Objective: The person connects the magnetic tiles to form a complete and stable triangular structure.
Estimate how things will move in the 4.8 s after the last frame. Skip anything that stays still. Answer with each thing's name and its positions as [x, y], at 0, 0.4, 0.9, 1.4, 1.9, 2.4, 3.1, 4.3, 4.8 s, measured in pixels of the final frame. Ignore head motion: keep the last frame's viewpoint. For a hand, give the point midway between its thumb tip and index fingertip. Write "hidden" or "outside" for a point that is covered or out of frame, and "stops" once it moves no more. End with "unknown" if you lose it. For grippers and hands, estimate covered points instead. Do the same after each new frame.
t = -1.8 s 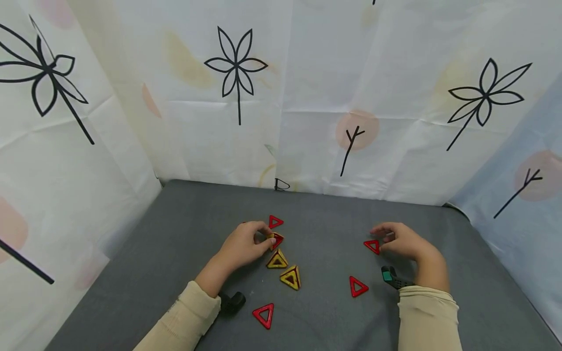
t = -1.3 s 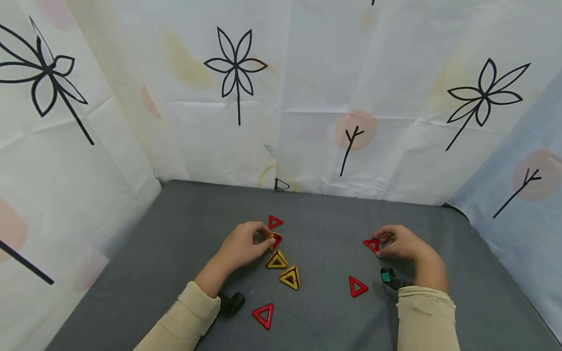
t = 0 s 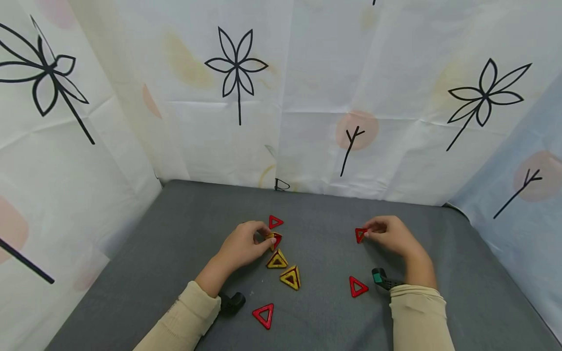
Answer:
red triangular magnetic tile: [361, 234] [353, 232] [331, 231] [306, 234] [295, 238] [290, 238] [286, 239] hidden hidden
left hand: [273, 241] [273, 240] [273, 239] [273, 240] [271, 241] [271, 240] [274, 242] [271, 239] [248, 225]
right hand: [364, 234] [355, 231] [332, 229] [304, 233] [294, 236] [289, 237] [285, 237] [294, 231] [329, 257]

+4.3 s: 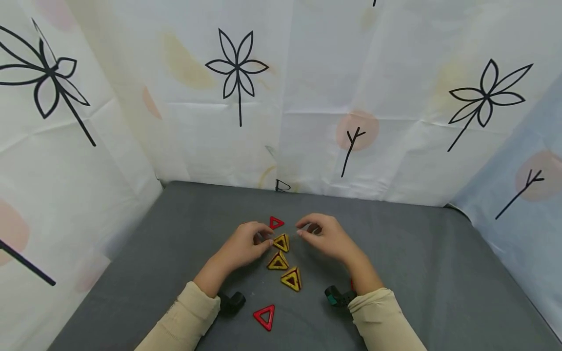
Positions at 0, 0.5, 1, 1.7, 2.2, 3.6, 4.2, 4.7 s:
left hand: [272, 240] [249, 226] [243, 230] [246, 234] stops
right hand: [295, 232] [330, 258] [356, 284] [355, 290] [355, 288] [351, 289] [348, 286] [347, 285]

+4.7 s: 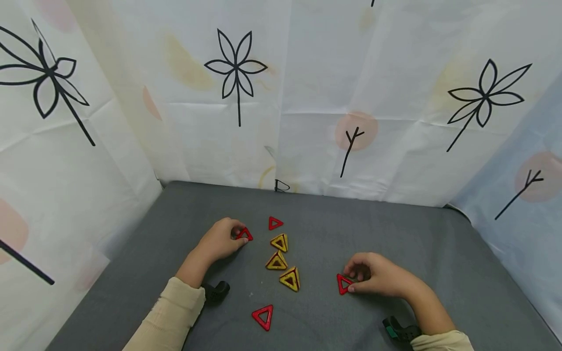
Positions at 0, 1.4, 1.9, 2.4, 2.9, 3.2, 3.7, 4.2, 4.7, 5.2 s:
red triangular magnetic tile: [245, 235] [245, 235] [245, 235] [245, 240] [248, 246] [249, 248] [251, 248] [255, 249] [262, 249] [262, 249]
red triangular magnetic tile: [344, 284] [337, 281] [335, 277] [334, 269] [304, 251] [283, 243] [270, 236] [269, 239] stops
left hand: [245, 236] [245, 236] [245, 236] [245, 243] [247, 249] [249, 251] [250, 251] [255, 251] [260, 252] [262, 249]
right hand: [346, 285] [337, 285] [335, 280] [333, 274] [303, 255] [283, 246] [269, 237] [266, 240] [266, 245] [265, 245]

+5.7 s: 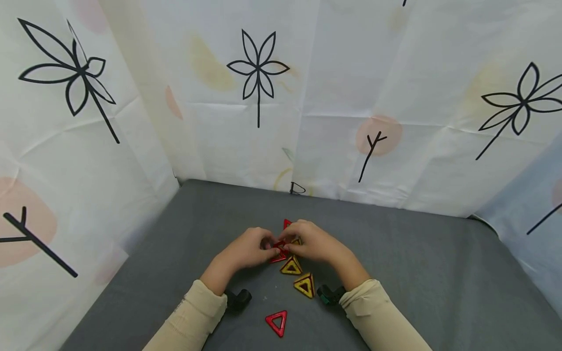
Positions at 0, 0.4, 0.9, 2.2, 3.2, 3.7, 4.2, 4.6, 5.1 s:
red triangular magnetic tile: [278, 323] [278, 323] [278, 323] [278, 323] [279, 328] [274, 316] [279, 299] [282, 287] [288, 266]
left hand: [277, 251] [272, 251] [272, 250] [265, 249] stops
right hand: [280, 246] [278, 246] [277, 247] [262, 314] [273, 334] [268, 322] [274, 302] [277, 289] [283, 269]

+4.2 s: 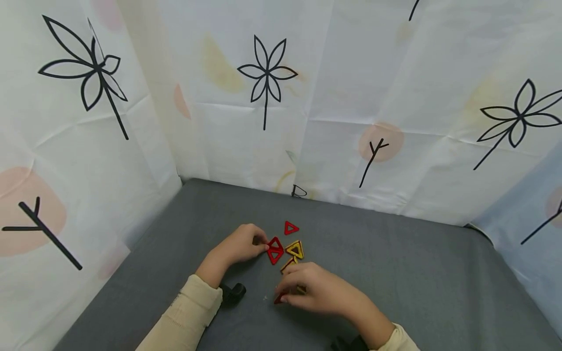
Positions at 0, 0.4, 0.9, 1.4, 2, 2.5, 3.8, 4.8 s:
red triangular magnetic tile: [280, 298] [284, 286] [290, 267] [289, 248] [289, 250] [285, 252] [284, 249] [278, 253]
left hand: [267, 249] [267, 248] [267, 250] [267, 250] [267, 256] [268, 257] [281, 249] [276, 250]
right hand: [278, 301] [280, 288] [286, 268] [285, 248] [287, 250] [284, 252] [285, 241] [297, 234]

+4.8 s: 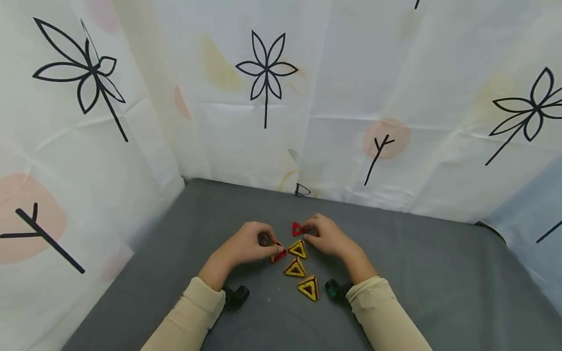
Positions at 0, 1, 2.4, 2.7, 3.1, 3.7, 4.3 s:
red triangular magnetic tile: [298, 229] [304, 233] [292, 230] [285, 238] [284, 243] stops
right hand: [300, 234] [305, 241] [294, 236] [289, 242] [287, 246] stops

